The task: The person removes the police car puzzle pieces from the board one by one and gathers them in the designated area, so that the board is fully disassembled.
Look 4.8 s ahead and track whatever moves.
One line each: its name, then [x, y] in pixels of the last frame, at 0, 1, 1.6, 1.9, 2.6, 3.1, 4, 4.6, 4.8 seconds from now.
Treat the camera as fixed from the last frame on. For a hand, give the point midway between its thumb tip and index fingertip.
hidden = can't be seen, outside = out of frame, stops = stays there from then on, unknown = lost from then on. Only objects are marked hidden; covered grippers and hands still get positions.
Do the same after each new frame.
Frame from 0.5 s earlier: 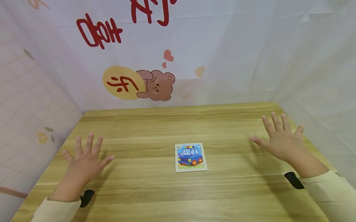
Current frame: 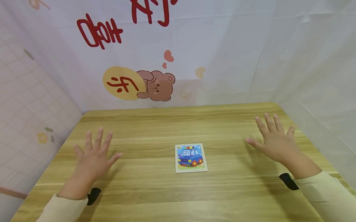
left hand: [115, 143] [156, 151] [180, 168] [189, 179] [198, 192] [199, 198] unknown
right hand: [254, 129] [230, 132] [213, 136] [203, 138] [186, 142] [178, 146] [179, 149] stops

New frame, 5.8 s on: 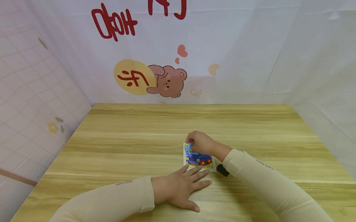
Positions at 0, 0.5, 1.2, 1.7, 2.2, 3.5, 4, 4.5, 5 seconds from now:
blue corner puzzle piece with yellow spot: [188, 147] [187, 145] [210, 135] [221, 141] [227, 145] stops
right hand: [188, 149] [188, 144] [209, 133] [221, 140] [226, 144] [225, 146] [218, 138] [203, 143] [197, 147]

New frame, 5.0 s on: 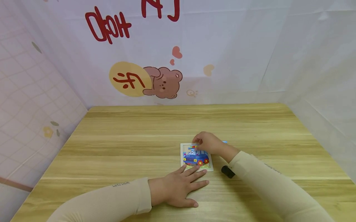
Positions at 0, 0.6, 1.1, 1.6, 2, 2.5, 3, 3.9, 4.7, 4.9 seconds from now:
puzzle piece with police siren lights: [194, 147] [194, 148] [193, 147] [193, 147] [193, 147] [193, 147] [194, 145] [217, 134] [233, 138] [235, 139]
right hand: [194, 148] [194, 150] [194, 149] [193, 148] [194, 148] [193, 151] [194, 146] [216, 133] [234, 138] [235, 139]

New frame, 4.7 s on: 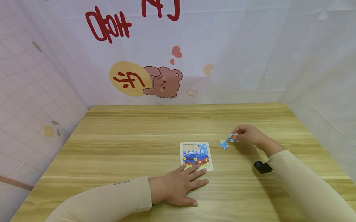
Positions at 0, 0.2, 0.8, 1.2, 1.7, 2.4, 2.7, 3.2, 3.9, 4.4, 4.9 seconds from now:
puzzle piece with police siren lights: [233, 138] [235, 139] [238, 142] stops
right hand: [233, 137] [235, 138] [238, 142] [238, 143] [238, 143] [227, 137] [218, 139] [205, 144] [202, 149] stops

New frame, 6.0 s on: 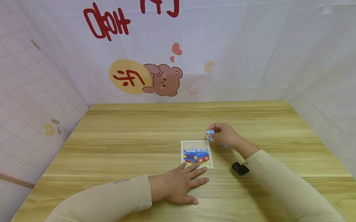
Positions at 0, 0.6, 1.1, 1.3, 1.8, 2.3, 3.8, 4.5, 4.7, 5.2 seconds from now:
light blue sky corner puzzle piece: [210, 134] [227, 130] [236, 131] [241, 131] [251, 136] [256, 139] stops
right hand: [209, 135] [226, 129] [236, 129] [241, 129] [251, 134] [255, 138] [256, 140] [248, 131] [237, 130] [211, 135]

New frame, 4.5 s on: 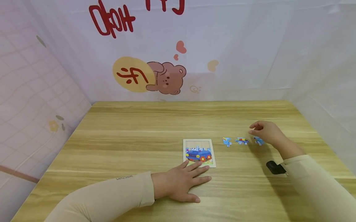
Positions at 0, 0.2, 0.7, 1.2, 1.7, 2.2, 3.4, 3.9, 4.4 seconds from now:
puzzle piece with yellow headlight: [189, 153] [189, 153] [189, 153] [189, 153] [189, 153] [188, 152] [188, 151] [197, 144] [216, 135]
right hand: [251, 130] [241, 130] [214, 134] [196, 144] [191, 150] [189, 152] [189, 149] [198, 141] [217, 133]

